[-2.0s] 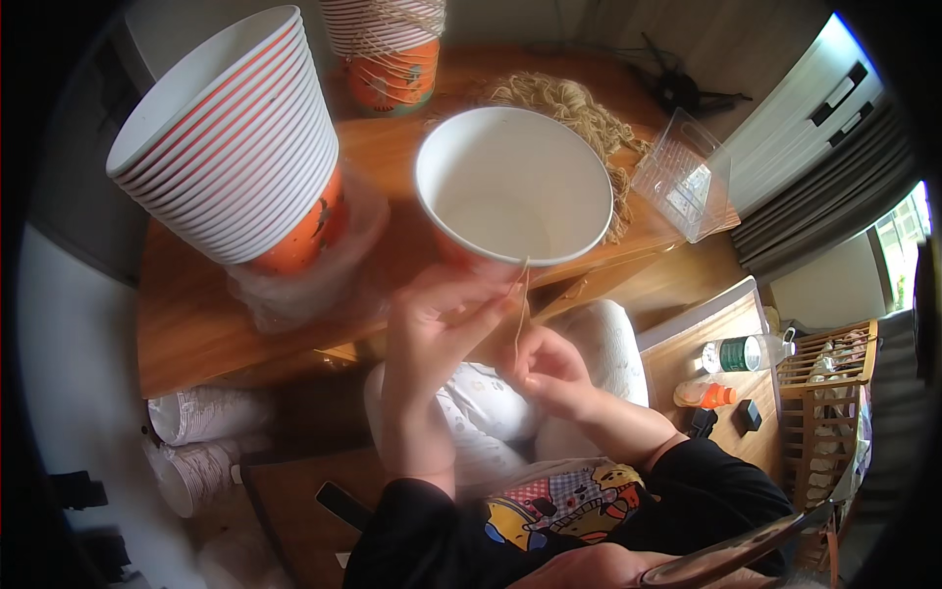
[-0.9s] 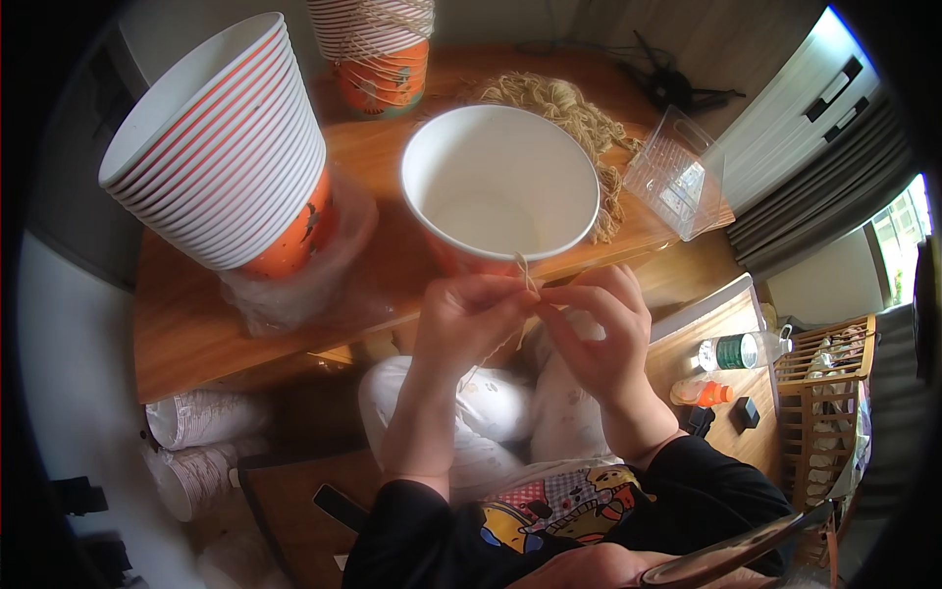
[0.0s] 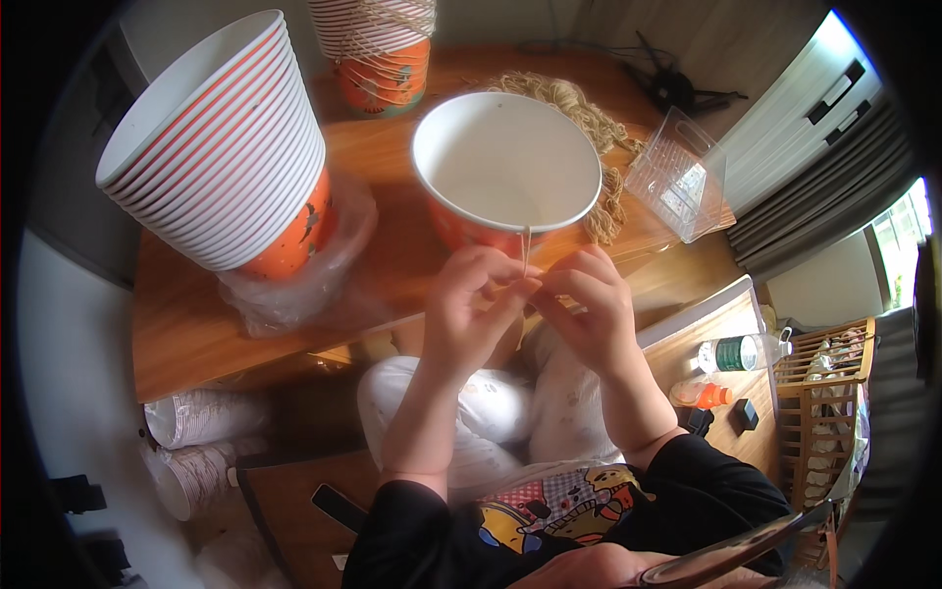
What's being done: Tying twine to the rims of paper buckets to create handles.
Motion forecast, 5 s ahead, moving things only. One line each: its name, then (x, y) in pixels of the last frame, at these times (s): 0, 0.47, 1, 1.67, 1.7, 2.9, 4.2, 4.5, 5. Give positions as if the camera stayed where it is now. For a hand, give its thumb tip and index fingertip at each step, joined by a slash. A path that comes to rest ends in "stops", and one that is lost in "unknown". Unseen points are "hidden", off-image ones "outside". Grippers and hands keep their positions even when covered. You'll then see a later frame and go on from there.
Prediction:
orange and white paper bucket: (505, 175) (505, 175) (504, 178) (485, 185) (483, 184) (488, 184) (492, 185) (498, 184) (503, 184)
strand of twine: (527, 269) (527, 269) (516, 268) (501, 258) (501, 257) (502, 262) (512, 261) (520, 265) (534, 267)
left hand: (531, 283)/(529, 267) (522, 279)/(525, 270) (503, 283)/(498, 274) (482, 284)/(476, 275) (481, 284)/(475, 274) (488, 288)/(479, 270) (496, 296)/(492, 290) (500, 291)/(495, 286) (518, 293)/(513, 282)
right hand: (537, 296)/(538, 285) (535, 288)/(540, 279) (533, 291)/(526, 270) (511, 283)/(503, 255) (511, 286)/(506, 258) (521, 277)/(516, 263) (524, 284)/(522, 265) (531, 286)/(562, 263) (566, 268)/(586, 251)

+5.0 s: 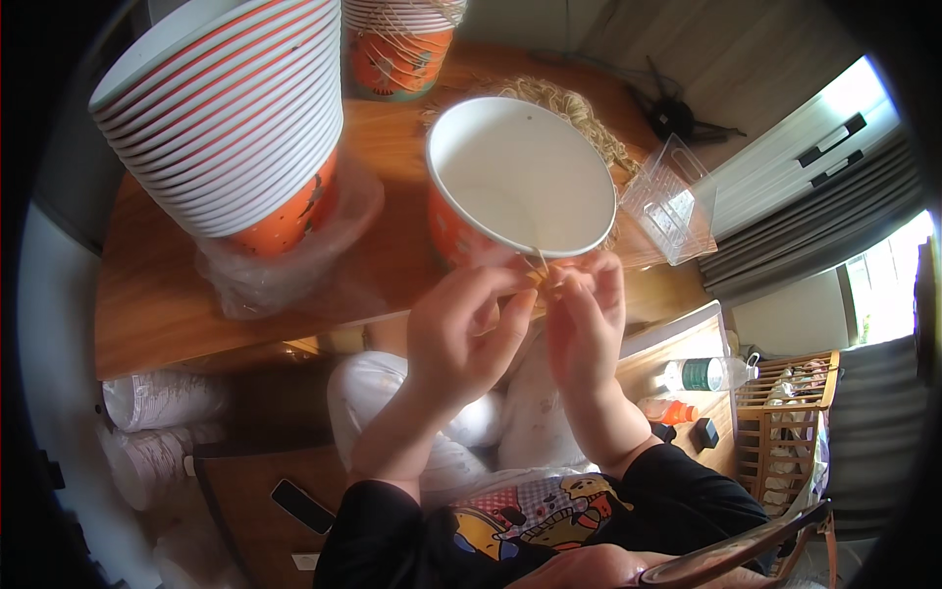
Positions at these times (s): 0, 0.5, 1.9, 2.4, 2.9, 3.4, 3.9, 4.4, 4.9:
strand of twine: (540, 272) (543, 274) (534, 273) (533, 273) (532, 259) (534, 256) (532, 255) (539, 282) (542, 282)
left hand: (522, 297)/(518, 285) (525, 283)/(531, 273) (529, 282)/(523, 280) (526, 284)/(521, 282) (524, 292)/(521, 284) (527, 298)/(522, 295) (524, 298)/(521, 293) (507, 293)/(525, 301) (523, 301)/(534, 304)
right hand: (571, 277)/(591, 262) (551, 279)/(558, 270) (535, 299)/(562, 279) (541, 300)/(565, 279) (535, 276)/(557, 262) (531, 262)/(562, 257) (532, 259)/(561, 253) (551, 300)/(576, 288) (540, 311)/(559, 299)

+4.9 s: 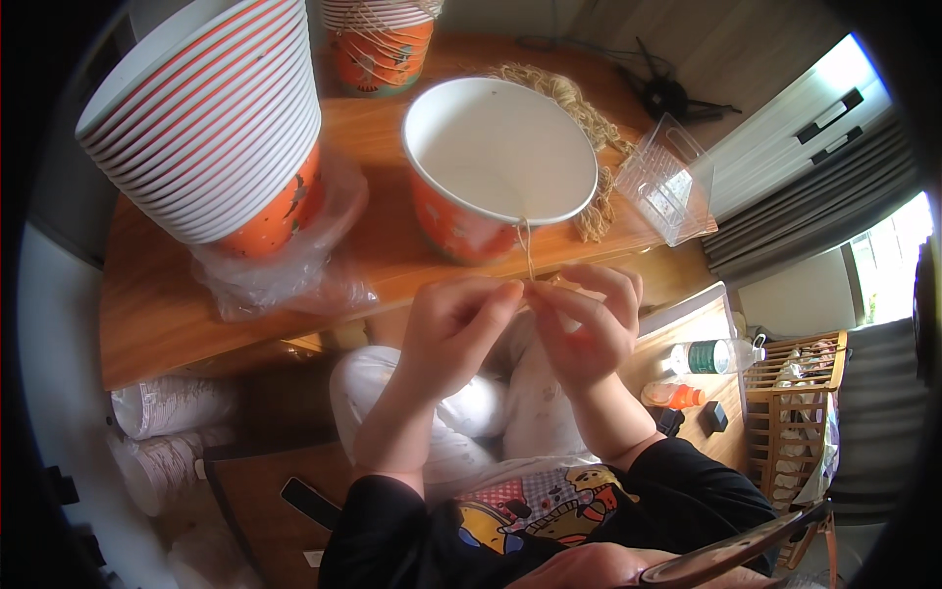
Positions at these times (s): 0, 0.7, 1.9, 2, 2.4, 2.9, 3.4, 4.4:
orange and white paper bucket: (497, 168) (497, 168) (497, 168) (497, 168) (497, 168) (498, 170) (504, 182) (530, 180)
strand of twine: (530, 268) (524, 254) (531, 277) (534, 278) (530, 279) (533, 292) (539, 313) (548, 348)
left hand: (511, 288)/(523, 291) (524, 268)/(531, 270) (519, 278)/(537, 283) (520, 288)/(535, 292) (524, 303)/(535, 300) (526, 287)/(545, 288) (529, 278)/(558, 274) (531, 294)/(548, 293)
right hand: (530, 297)/(547, 284) (540, 271)/(538, 277) (531, 320)/(526, 311) (535, 320)/(530, 311) (536, 320)/(533, 312) (520, 343)/(528, 336) (518, 379)/(526, 369) (552, 441)/(561, 437)

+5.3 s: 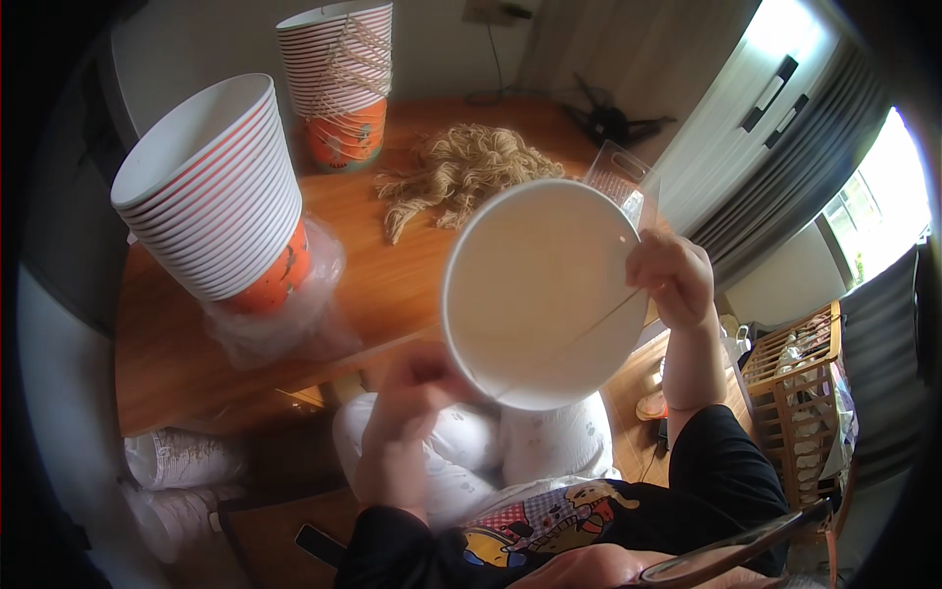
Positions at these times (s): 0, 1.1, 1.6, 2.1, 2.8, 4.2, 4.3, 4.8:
orange and white paper bucket: (543, 293) (453, 258) (440, 246) (434, 250) (441, 236) stops
strand of twine: (589, 330) (475, 271) (467, 265) (485, 249) (518, 256) stops
left hand: (461, 392)/(475, 377) (378, 316)/(381, 319) (462, 311)/(431, 286) (440, 311)/(352, 254) (493, 341)/(530, 302) (518, 366)/(510, 361) (508, 359)/(503, 362) (463, 327)/(465, 317)
right hand: (644, 274)/(641, 281) (529, 319)/(526, 323) (525, 307)/(516, 307) (546, 280)/(536, 294) (594, 326)/(564, 317) (533, 348)/(584, 308) (528, 348)/(577, 305) (510, 333)/(561, 307)

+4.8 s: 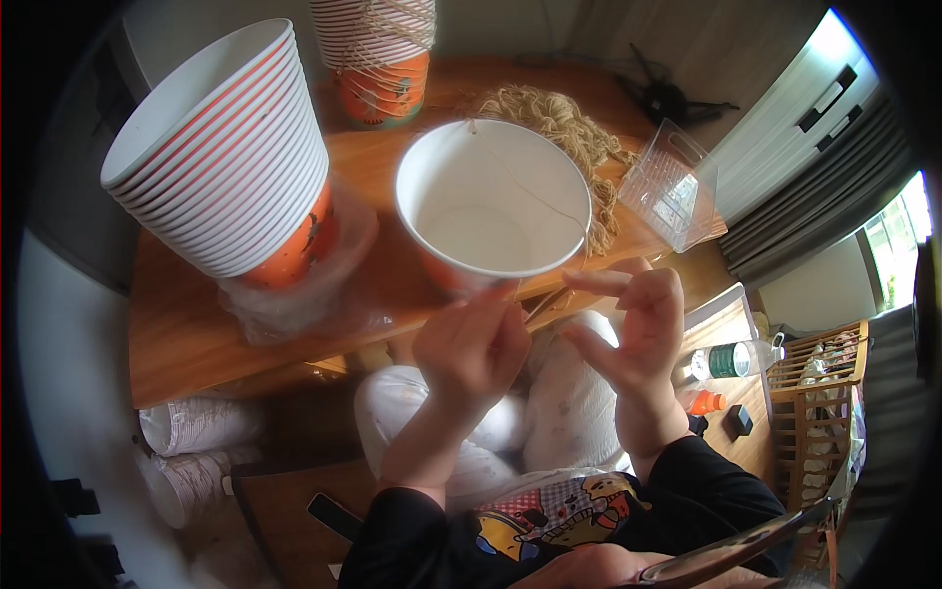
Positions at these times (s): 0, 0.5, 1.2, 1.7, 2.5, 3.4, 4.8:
strand of twine: (581, 236) (579, 229) (531, 202) (576, 233) (570, 248) (567, 248) (525, 243)
left hand: (509, 313)/(513, 303) (510, 307)/(510, 308) (510, 297)/(507, 293) (507, 324)/(521, 325) (505, 306)/(502, 299) (514, 321)/(510, 301) (485, 309)/(480, 301)
right hand: (562, 328)/(623, 306) (574, 315)/(618, 307) (543, 293)/(543, 275) (554, 371)/(590, 357) (532, 334)/(567, 329) (534, 330)/(578, 331) (511, 313)/(538, 299)

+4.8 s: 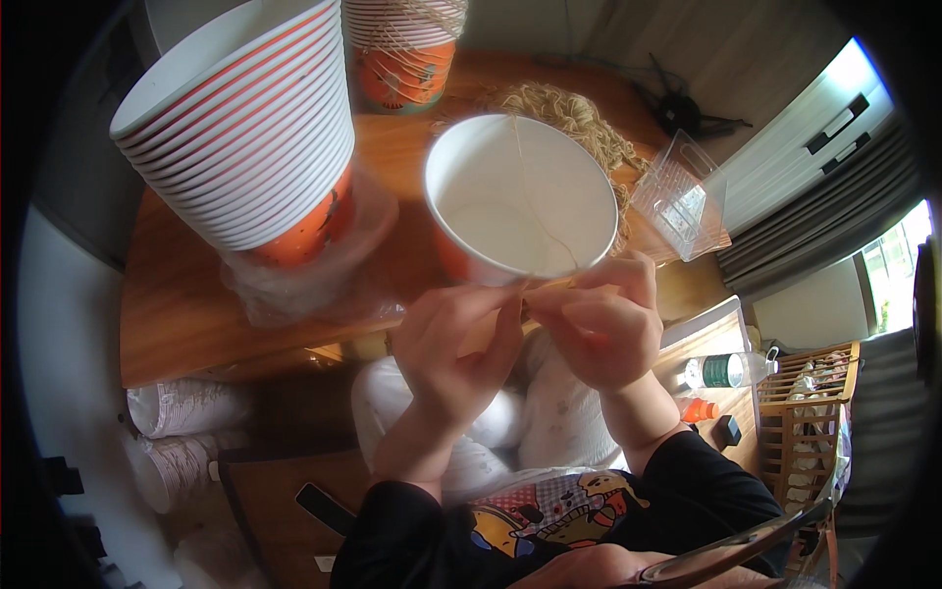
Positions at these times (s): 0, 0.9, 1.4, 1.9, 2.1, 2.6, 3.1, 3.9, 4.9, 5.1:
strand of twine: (553, 239) (551, 241) (555, 237) (559, 241) (573, 240) (581, 235) (585, 232) (588, 236) (594, 244) (595, 246)
left hand: (507, 303)/(504, 294) (504, 311)/(502, 300) (505, 312)/(505, 305) (518, 310)/(520, 302) (529, 307)/(531, 296) (547, 299)/(550, 288) (541, 295)/(541, 285) (539, 302)/(536, 293) (550, 306)/(554, 305) (550, 306)/(559, 302)
right hand: (533, 307)/(566, 295) (528, 314)/(532, 293) (531, 312)/(544, 282) (551, 301)/(593, 291) (584, 294)/(623, 283) (566, 288)/(578, 279) (560, 285)/(581, 278) (570, 290)/(600, 281) (573, 299)/(610, 304) (568, 318)/(604, 320)

